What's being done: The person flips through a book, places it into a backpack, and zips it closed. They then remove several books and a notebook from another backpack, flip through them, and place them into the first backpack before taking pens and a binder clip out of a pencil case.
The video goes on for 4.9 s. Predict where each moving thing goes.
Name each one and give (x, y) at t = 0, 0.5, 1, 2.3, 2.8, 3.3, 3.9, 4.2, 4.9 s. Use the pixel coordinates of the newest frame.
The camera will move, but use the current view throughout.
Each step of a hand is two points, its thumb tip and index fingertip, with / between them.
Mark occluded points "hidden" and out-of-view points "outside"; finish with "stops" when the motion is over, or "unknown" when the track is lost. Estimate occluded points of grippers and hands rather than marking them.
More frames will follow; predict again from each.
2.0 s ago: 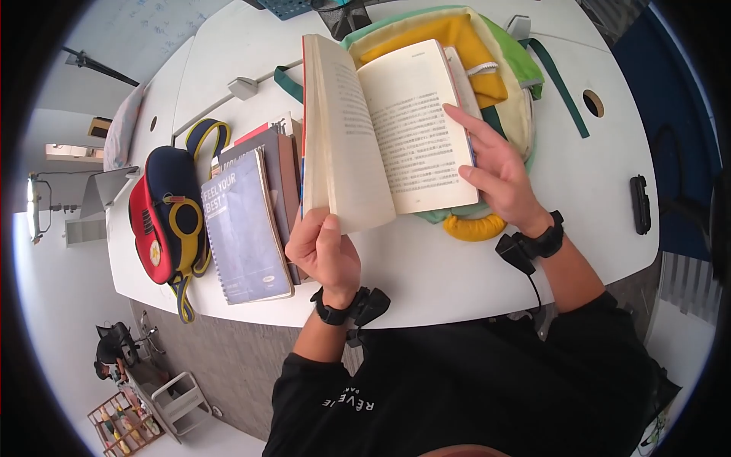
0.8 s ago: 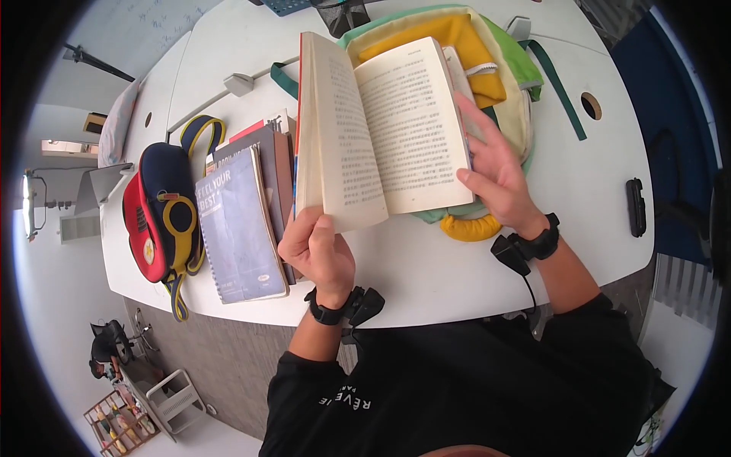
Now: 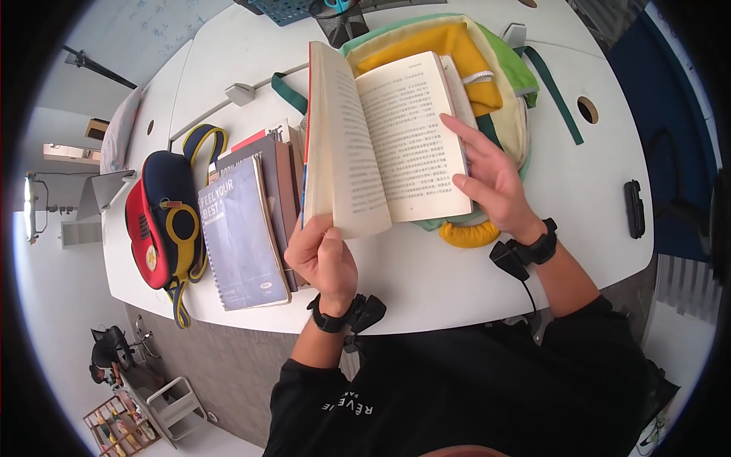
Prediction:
left hand: (327, 234)/(342, 214) (326, 232)/(340, 210) (329, 221)/(340, 204) (327, 227)/(337, 224) (333, 226)/(342, 219) (326, 223)/(338, 214) (346, 206)/(345, 211) (367, 210)/(350, 210) (343, 215)/(345, 222)
right hand: (459, 180)/(445, 120) (458, 179)/(444, 119) (456, 177)/(444, 119) (465, 169)/(448, 120) (463, 170)/(446, 120) (463, 172)/(446, 121) (463, 181)/(455, 109) (468, 186)/(449, 113) (464, 173)/(448, 116)

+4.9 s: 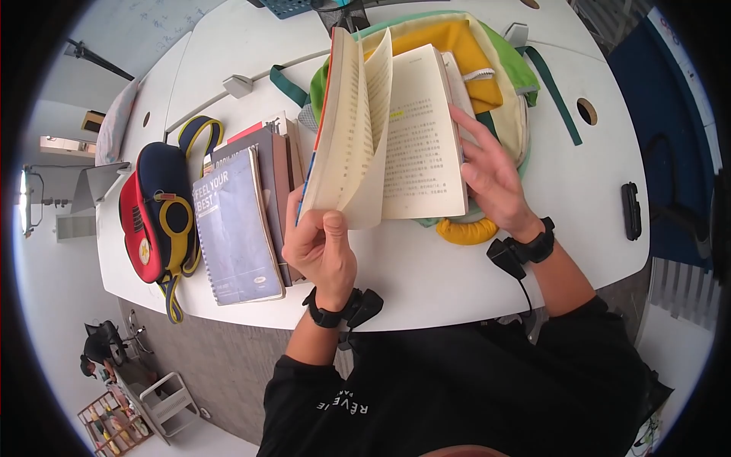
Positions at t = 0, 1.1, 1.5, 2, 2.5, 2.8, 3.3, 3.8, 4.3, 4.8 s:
orange and blue paperback book: (383, 135) (381, 135) (385, 136) (371, 144) (382, 146) (383, 145) (378, 139) stops
left hand: (341, 208)/(342, 216) (309, 207)/(318, 180) (308, 196)/(302, 174) (313, 189)/(302, 190) (342, 187)/(345, 163) (348, 177)/(325, 134) (321, 180)/(334, 168) stops
right hand: (465, 169)/(449, 111) (460, 177)/(459, 104) (464, 164)/(457, 105) (468, 163)/(456, 108) (459, 181)/(457, 109) (454, 184)/(433, 136) (451, 179)/(431, 136) (463, 165)/(441, 122) (457, 177)/(454, 106) (460, 177)/(444, 125)

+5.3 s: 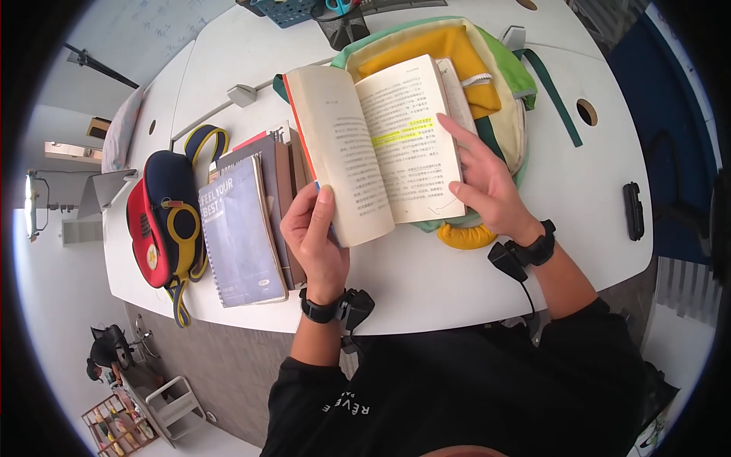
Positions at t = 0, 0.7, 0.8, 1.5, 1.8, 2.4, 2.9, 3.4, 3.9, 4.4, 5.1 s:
orange and blue paperback book: (375, 149) (375, 149) (373, 151) (374, 150) (369, 154) (372, 153) (371, 153) (372, 151) (369, 161) (391, 161) (356, 195)
left hand: (321, 191)/(335, 179) (321, 191)/(335, 179) (319, 191)/(333, 179) (320, 190)/(335, 180) (321, 191)/(335, 179) (321, 190)/(336, 180) (325, 190)/(336, 178) (321, 192)/(337, 179) (326, 189)/(336, 177) (321, 183)/(339, 171) (394, 261)/(390, 226)
right hand: (456, 186)/(441, 118) (455, 184)/(447, 116) (457, 184)/(446, 115) (458, 183)/(443, 121) (456, 182)/(445, 117) (458, 184)/(443, 120) (457, 176)/(444, 122) (456, 185)/(448, 115) (460, 168)/(452, 116) (463, 167)/(454, 118) (453, 180)/(448, 120)

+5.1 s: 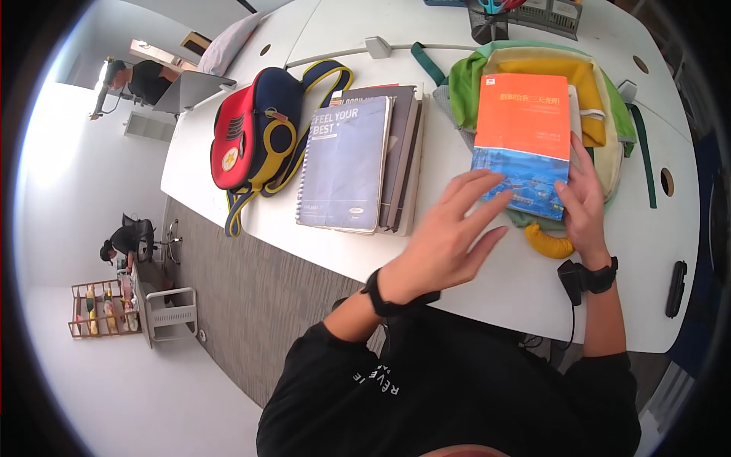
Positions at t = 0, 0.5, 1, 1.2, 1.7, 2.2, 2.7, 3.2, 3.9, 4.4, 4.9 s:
orange and blue paperback book: (522, 143) (495, 116) stops
lavender spiral notebook: (345, 163) (344, 170) (286, 122) (328, 88) (506, 99) (567, 137) (549, 145) (536, 145) (516, 146) (499, 146) (499, 146)
thick gray Bloody Harvest book: (395, 143) (395, 143) (395, 143) (395, 143) (395, 143) (395, 143) (363, 162) (360, 176) (464, 124) (553, 108) (550, 129)
red, white and black Chinese book: (411, 171) (411, 171) (411, 171) (411, 171) (411, 171) (411, 171) (411, 171) (411, 171) (411, 171) (411, 171) (364, 175)
left hand: (496, 231)/(509, 195) (348, 226)/(352, 189) (248, 198)/(253, 173) (272, 174)/(276, 140) (481, 198)/(505, 144) (468, 240)/(473, 184) (377, 239)/(369, 184) (355, 244)/(349, 204) (475, 219)/(486, 180) (352, 207)/(320, 172) (349, 211)/(318, 195)
right hand: (560, 184)/(567, 135) (586, 171)/(593, 132) (594, 178)/(604, 129) (537, 167)/(530, 106) (566, 84)/(497, 75) (593, 138)/(591, 107) (574, 157)/(588, 117) (563, 136)/(567, 101) (505, 103)/(513, 65) (597, 81)/(584, 64) (591, 122)/(593, 90)

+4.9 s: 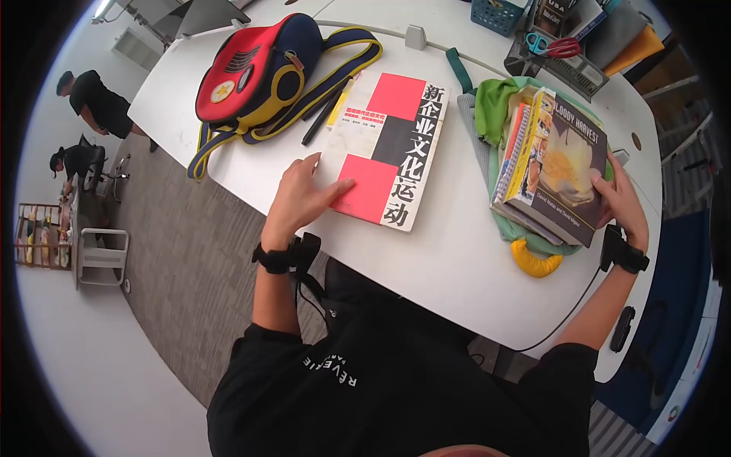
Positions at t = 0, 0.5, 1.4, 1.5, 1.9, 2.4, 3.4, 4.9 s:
thick gray Bloody Harvest book: (556, 166) (564, 167) (564, 167) (564, 167) (564, 167) (564, 167) (565, 170) (512, 116)
red, white and black Chinese book: (382, 149) (381, 148) (401, 109) (409, 102) (399, 93) (394, 91) (403, 128) (403, 128)
left hand: (351, 180)/(315, 156) (358, 187)/(336, 172) (373, 159)/(390, 153) unknown
right hand: (596, 173)/(601, 149) (557, 201)/(550, 136) (388, 231)/(418, 127) (376, 227)/(405, 122) (384, 213)/(398, 135) (430, 193)/(448, 152) (602, 157)/(611, 140) (616, 125)/(604, 101)

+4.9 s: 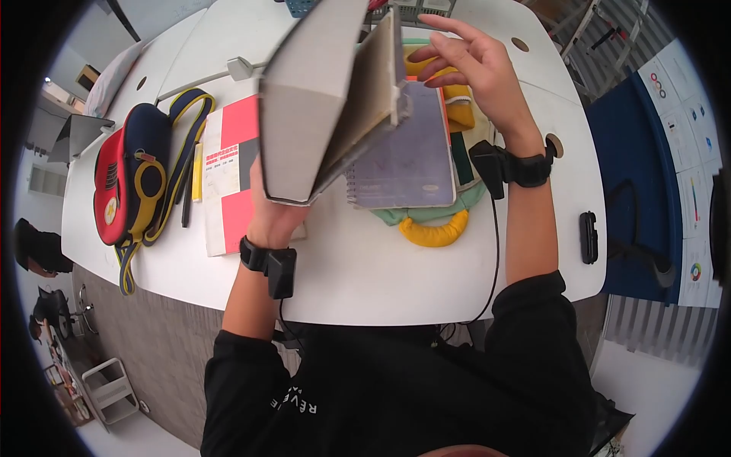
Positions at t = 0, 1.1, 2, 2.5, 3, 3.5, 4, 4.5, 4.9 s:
orange and blue paperback book: (442, 120) (442, 120) (442, 120) (442, 120) (442, 120) (415, 87) (369, 120) (362, 106) (348, 39)
lavender spiral notebook: (402, 151) (402, 151) (402, 151) (404, 145) (406, 143) (414, 140) (415, 123) (410, 99) (398, 100)
thick gray Bloody Harvest book: (326, 103) (351, 100) (238, 171) (251, 171) stops
worn white book: hidden hidden hidden hidden hidden (420, 197) (433, 198) (349, 45) hidden
left hand: (275, 135)/(302, 124) (315, 137)/(310, 116) (197, 189)/(190, 171) (324, 208)/(323, 167) (376, 197)/(346, 156) (373, 167)/(384, 160) (402, 176)/(396, 144) (389, 163)/(378, 132) (398, 159)/(378, 130)
right hand: (438, 40)/(421, 22) (407, 65)/(391, 53) (429, 61)/(410, 46) (418, 99)/(420, 71) (421, 99)/(424, 75) (419, 99)/(419, 73) (427, 79)/(423, 59) (430, 86)/(416, 64) (417, 87)/(403, 62)

